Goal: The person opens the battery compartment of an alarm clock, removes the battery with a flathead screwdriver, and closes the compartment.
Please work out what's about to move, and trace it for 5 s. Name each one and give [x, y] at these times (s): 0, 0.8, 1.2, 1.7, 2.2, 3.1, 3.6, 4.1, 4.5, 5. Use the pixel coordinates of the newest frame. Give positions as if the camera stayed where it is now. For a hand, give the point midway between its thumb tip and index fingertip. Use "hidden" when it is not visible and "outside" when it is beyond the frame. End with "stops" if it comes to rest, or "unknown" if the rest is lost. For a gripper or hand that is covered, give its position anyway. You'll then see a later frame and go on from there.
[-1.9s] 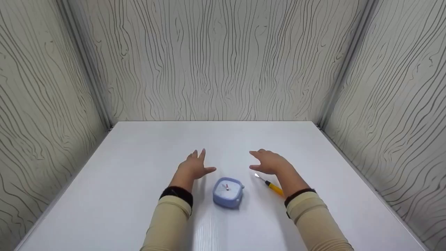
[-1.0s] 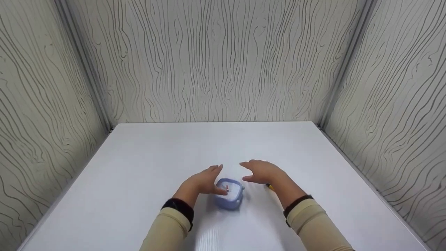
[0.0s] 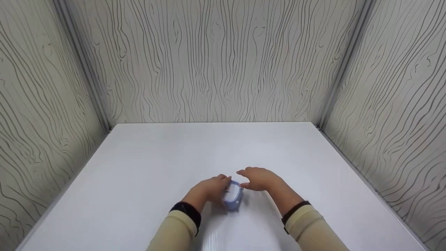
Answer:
blue alarm clock: [229, 195] [230, 193] [229, 186] [229, 186] [231, 187] [232, 184] [232, 184] stops
left hand: [235, 199] [235, 198] [235, 191] [236, 191] [237, 191] [238, 189] [239, 190] [237, 191] [236, 189] [235, 182]

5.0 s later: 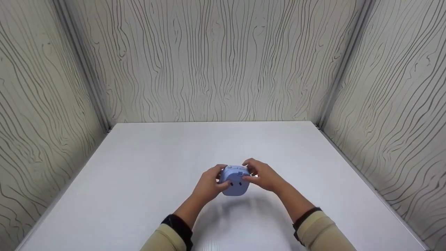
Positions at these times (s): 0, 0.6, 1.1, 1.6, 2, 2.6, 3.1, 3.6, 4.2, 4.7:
blue alarm clock: [236, 181] [236, 182] [237, 185] [236, 187] [237, 189] [235, 190] [235, 190] [236, 191] stops
blue battery cover: [237, 175] [238, 174] [237, 176] [236, 179] [236, 180] [233, 181] stops
left hand: [235, 181] [235, 178] [236, 187] [235, 192] [234, 194] stops
right hand: [246, 179] [247, 176] [247, 178] [246, 180] [246, 183] [244, 187] [244, 189] stops

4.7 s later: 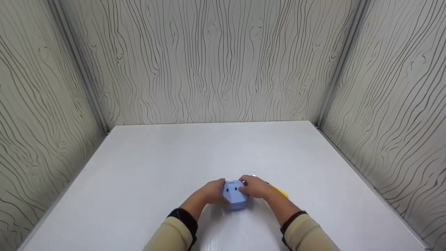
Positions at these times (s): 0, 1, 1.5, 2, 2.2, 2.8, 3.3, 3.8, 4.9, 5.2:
right hand: [244, 192] [238, 193] [236, 199] [236, 199] [236, 199] [236, 198] [236, 198] [234, 194] [237, 190] [238, 189]

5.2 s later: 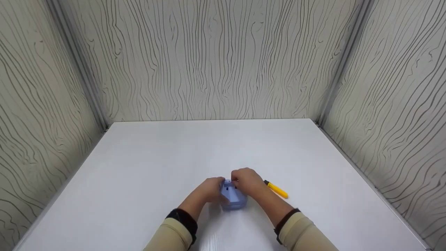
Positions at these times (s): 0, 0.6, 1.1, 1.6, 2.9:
blue battery cover: [229, 183] [231, 182] [239, 179] [248, 179] [254, 192]
right hand: [238, 188] [239, 186] [247, 184] [255, 183] [260, 194]

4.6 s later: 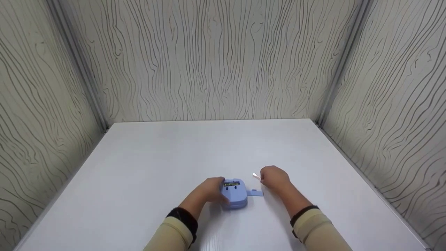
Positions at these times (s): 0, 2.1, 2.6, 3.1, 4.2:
yellow-handled flathead screwdriver: [263, 180] [264, 178] [254, 170] [243, 167] [237, 167]
right hand: [268, 188] [270, 185] [261, 179] [246, 175] [241, 173]

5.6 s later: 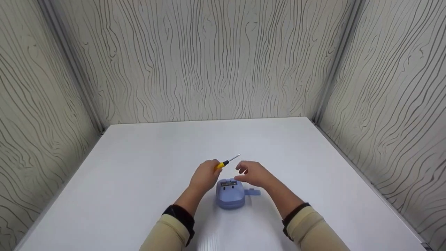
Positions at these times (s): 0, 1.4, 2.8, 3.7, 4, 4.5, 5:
yellow-handled flathead screwdriver: [221, 165] [212, 170] [208, 176] [206, 175] [204, 176] [201, 180] [201, 184]
left hand: [227, 174] [218, 178] [213, 184] [211, 183] [212, 186] [210, 188] [207, 192]

